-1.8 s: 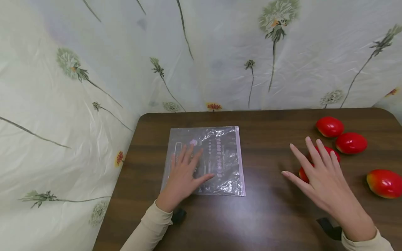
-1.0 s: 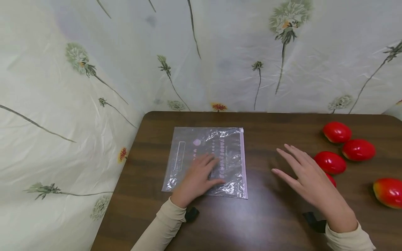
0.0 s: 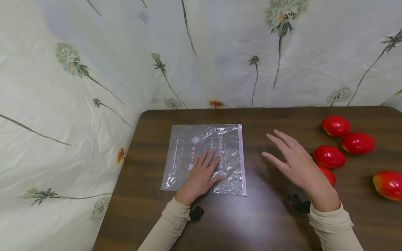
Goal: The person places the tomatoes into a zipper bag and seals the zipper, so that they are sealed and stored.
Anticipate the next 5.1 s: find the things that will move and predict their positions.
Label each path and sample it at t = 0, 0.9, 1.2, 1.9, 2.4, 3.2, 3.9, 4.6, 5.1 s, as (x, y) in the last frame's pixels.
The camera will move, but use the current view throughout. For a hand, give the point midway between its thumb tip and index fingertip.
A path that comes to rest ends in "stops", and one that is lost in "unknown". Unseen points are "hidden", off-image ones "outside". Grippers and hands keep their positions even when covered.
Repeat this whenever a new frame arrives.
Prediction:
right hand: (271, 145) (270, 147) (270, 147) (261, 144) (253, 140) (247, 142) stops

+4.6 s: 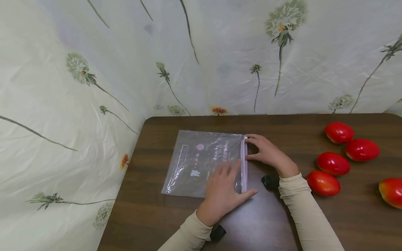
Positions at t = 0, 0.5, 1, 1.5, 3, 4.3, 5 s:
left hand: (254, 173) (254, 172) (247, 176) (249, 176) (248, 169) stops

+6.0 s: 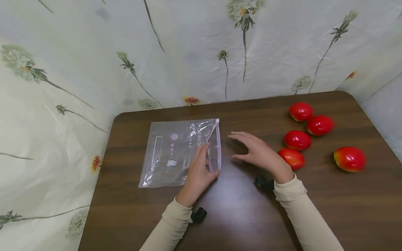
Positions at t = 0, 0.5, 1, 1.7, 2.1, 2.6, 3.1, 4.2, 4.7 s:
orange-red tomato: (291, 159) (291, 159) (291, 159) (291, 159) (291, 159) (288, 158) (284, 158) (257, 154) (247, 151)
right hand: (238, 146) (255, 148) (279, 147) (293, 155) (292, 157) (292, 157) (288, 157) (263, 154) (254, 150)

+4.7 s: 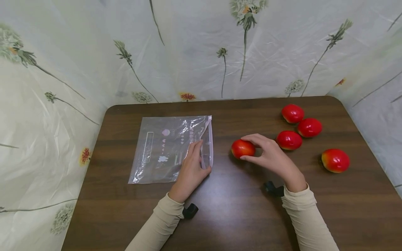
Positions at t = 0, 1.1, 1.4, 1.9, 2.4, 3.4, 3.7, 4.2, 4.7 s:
orange-red tomato: (243, 149) (218, 140) (217, 139) (215, 140) (212, 141) (196, 140) (194, 140) (191, 141) (185, 140)
right hand: (248, 149) (223, 140) (222, 139) (219, 139) (224, 140) (212, 140) (211, 138) (208, 137) (200, 137)

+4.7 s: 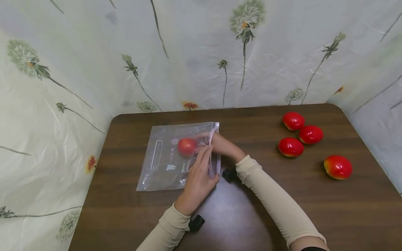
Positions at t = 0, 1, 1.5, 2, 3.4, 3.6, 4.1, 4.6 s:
orange-red tomato: (187, 146) (180, 144) (178, 142) stops
right hand: (203, 144) (196, 143) (197, 144) (204, 145) (220, 152) (223, 152) (233, 151) (252, 146)

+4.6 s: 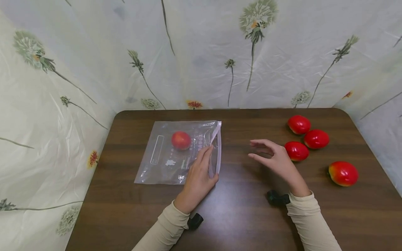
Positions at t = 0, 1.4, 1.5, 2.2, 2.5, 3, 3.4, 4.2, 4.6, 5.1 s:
glossy red tomato: (296, 151) (296, 151) (296, 151) (294, 152) (291, 151) (281, 151) (273, 151) (260, 154) (255, 154) (243, 150)
right hand: (257, 148) (300, 147) (300, 147) (300, 149) (298, 148) (288, 148) (280, 149) (266, 152) (260, 152) (250, 148)

